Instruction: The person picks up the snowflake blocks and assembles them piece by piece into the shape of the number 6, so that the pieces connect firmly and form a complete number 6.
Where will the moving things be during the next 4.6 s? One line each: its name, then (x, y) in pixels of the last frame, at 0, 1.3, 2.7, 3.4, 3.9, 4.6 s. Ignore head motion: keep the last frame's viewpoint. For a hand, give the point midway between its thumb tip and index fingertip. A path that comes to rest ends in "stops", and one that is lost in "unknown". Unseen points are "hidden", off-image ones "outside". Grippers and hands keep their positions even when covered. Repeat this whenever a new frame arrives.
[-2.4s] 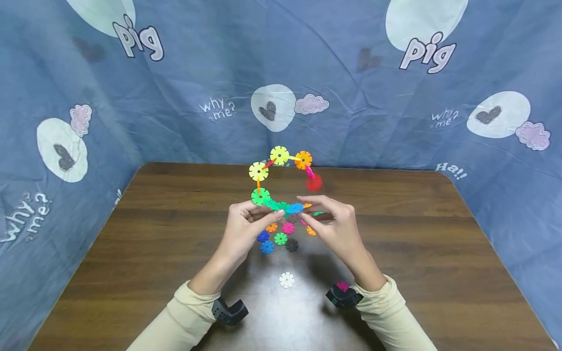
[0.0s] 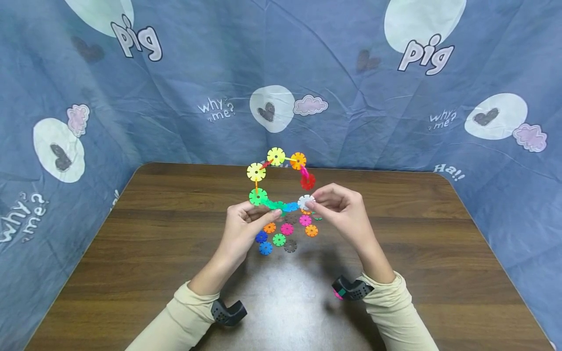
curved chain of multicolored snowflake blocks: (256, 173) (261, 171) (267, 155) (267, 157) (269, 157) (273, 159)
white snowflake block: (306, 203) (302, 207) (283, 208) (283, 208) stops
pink snowflake block: (338, 294) (338, 294) (338, 294) (342, 291) (341, 286) (303, 204)
right hand: (301, 202) (295, 211) (302, 248) (331, 287) (332, 284) (296, 209)

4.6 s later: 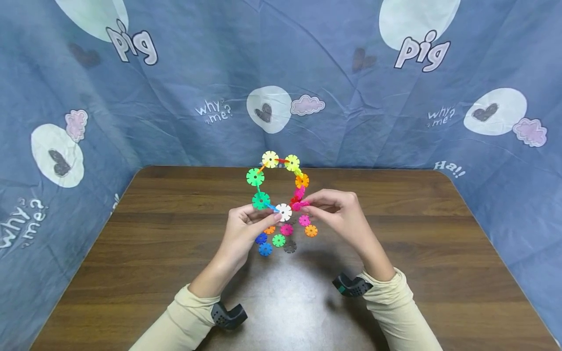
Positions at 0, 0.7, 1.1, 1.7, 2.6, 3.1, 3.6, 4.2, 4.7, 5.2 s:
curved chain of multicolored snowflake blocks: (270, 160) (276, 161) (280, 164) (279, 165) (275, 158) (270, 157) (272, 159) (274, 166) (274, 177) (274, 178)
white snowflake block: (284, 212) (285, 215) (286, 218) (285, 220) (282, 214) (281, 213) (281, 213) (287, 217) (298, 221) (298, 221)
pink snowflake block: (299, 205) (299, 213) (299, 217) (297, 219) (296, 214) (294, 211) (293, 210) (300, 216) (308, 218) (308, 218)
left hand: (271, 214) (274, 215) (274, 219) (274, 220) (273, 215) (269, 214) (271, 215) (277, 218) (256, 196) (257, 198)
right hand: (294, 209) (293, 214) (292, 217) (288, 218) (299, 205) (299, 205) (296, 208) (303, 193) stops

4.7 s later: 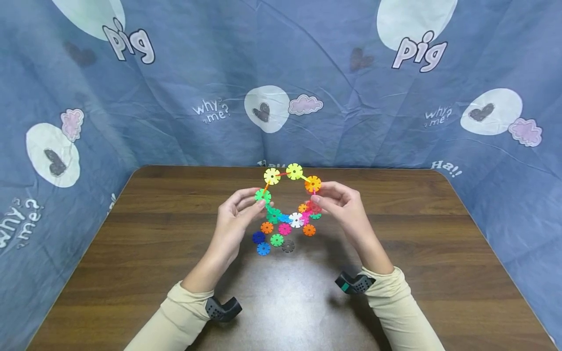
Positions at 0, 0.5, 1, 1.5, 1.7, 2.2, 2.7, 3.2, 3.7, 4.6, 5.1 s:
curved chain of multicolored snowflake blocks: (272, 176) (272, 178) (271, 177) (275, 175) (277, 173) (279, 173) (279, 173) (278, 173) (281, 167) (288, 167) (279, 179)
white snowflake block: (296, 220) (296, 220) (296, 221) (291, 223) (286, 222) (280, 224) (279, 223) (278, 222) (277, 214) (271, 219) (272, 231)
pink snowflake block: (306, 217) (306, 217) (306, 218) (303, 220) (299, 220) (294, 222) (292, 223) (291, 221) (288, 217) (284, 222) (283, 232)
left hand: (254, 196) (255, 198) (254, 198) (251, 196) (254, 199) (251, 195) (250, 195) (249, 195) (267, 209) (266, 218) (264, 210)
right hand: (305, 195) (305, 195) (305, 195) (304, 199) (303, 201) (305, 199) (304, 200) (301, 203) (290, 211) (298, 211) (296, 207)

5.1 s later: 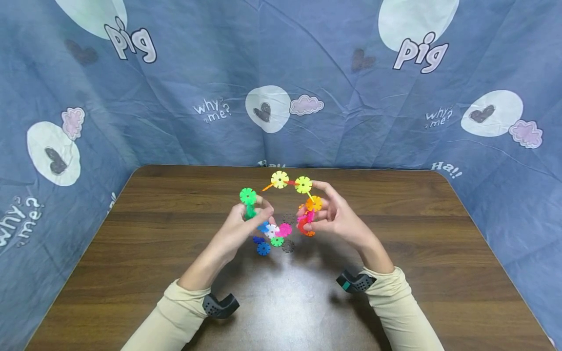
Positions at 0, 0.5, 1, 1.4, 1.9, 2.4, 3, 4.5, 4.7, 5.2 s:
curved chain of multicolored snowflake blocks: (279, 179) (278, 197) (293, 192) (301, 199) (303, 204) (302, 208) (299, 210) (263, 176) (260, 173) (262, 171)
white snowflake block: (272, 231) (267, 258) (270, 254) (280, 255) (280, 247) (278, 249) (284, 260) (275, 229) (275, 228) (278, 225)
pink snowflake block: (284, 232) (278, 265) (282, 260) (292, 258) (292, 251) (289, 253) (297, 264) (287, 229) (288, 226) (290, 222)
orange snowflake block: (310, 232) (310, 232) (310, 232) (310, 232) (310, 232) (310, 232) hidden (316, 213) (307, 215) (300, 214)
left hand: (265, 210) (271, 224) (263, 215) (271, 216) (271, 214) (274, 218) (275, 218) (245, 195) stops
right hand: (297, 207) (285, 211) (297, 199) (291, 201) (289, 204) (287, 211) (289, 203) (306, 215) (300, 214) (293, 215)

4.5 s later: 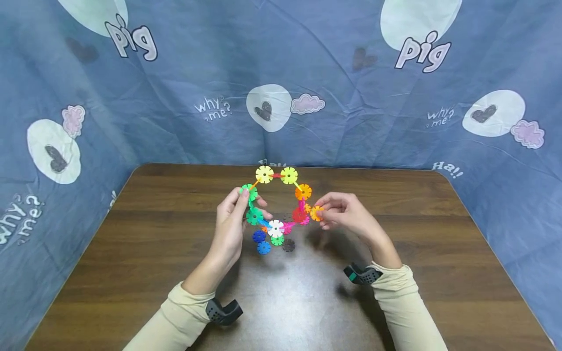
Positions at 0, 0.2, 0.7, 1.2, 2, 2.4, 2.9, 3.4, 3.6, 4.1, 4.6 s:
curved chain of multicolored snowflake blocks: (264, 175) (261, 172) (262, 170) (260, 165) (265, 166) (275, 170) stops
pink snowflake block: (288, 228) (288, 226) (290, 221) (292, 216) (291, 221) (294, 228) (286, 228) stops
orange snowflake block: (317, 213) (308, 214) (301, 214) (304, 209) (304, 215) (306, 225) (299, 225) stops
left hand: (246, 194) (243, 194) (244, 193) (265, 204) (268, 206) (270, 206) (268, 202) stops
right hand: (307, 214) (301, 213) (293, 214) (295, 209) (301, 204) (296, 209) (303, 204) (299, 212) (293, 218) (278, 230) (288, 223)

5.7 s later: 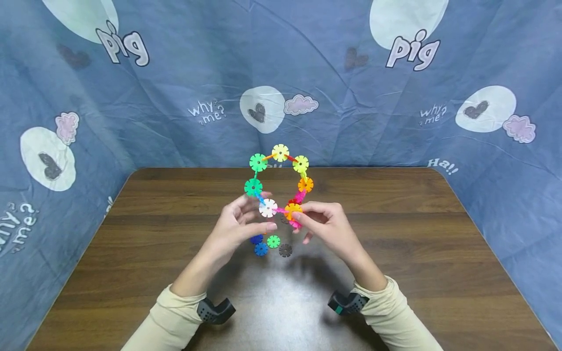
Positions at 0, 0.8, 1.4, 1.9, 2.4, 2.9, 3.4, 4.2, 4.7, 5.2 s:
curved chain of multicolored snowflake blocks: (280, 153) (270, 156) (278, 159) (286, 168) (281, 163) (285, 164) (283, 159) (277, 158) (276, 160) (268, 159)
white snowflake block: (268, 208) (256, 215) (258, 214) (260, 220) (258, 218) (261, 222) (258, 217) (256, 215) (258, 219) (260, 221)
pink snowflake block: (280, 211) (270, 218) (272, 219) (274, 227) (271, 224) (275, 229) (271, 223) (269, 220) (271, 222) (275, 225)
orange snowflake block: (293, 212) (284, 219) (285, 222) (285, 229) (284, 227) (288, 230) (283, 224) (281, 222) (283, 224) (286, 223)
pink snowflake block: (296, 226) (300, 213) (299, 217) (298, 225) (298, 220) (301, 225) (298, 220) stops
left hand: (264, 209) (271, 219) (273, 222) (276, 230) (276, 226) (277, 229) (274, 224) (271, 223) (275, 222) (277, 222)
right hand: (282, 218) (290, 207) (295, 218) (293, 226) (291, 220) (284, 210) (297, 202) stops

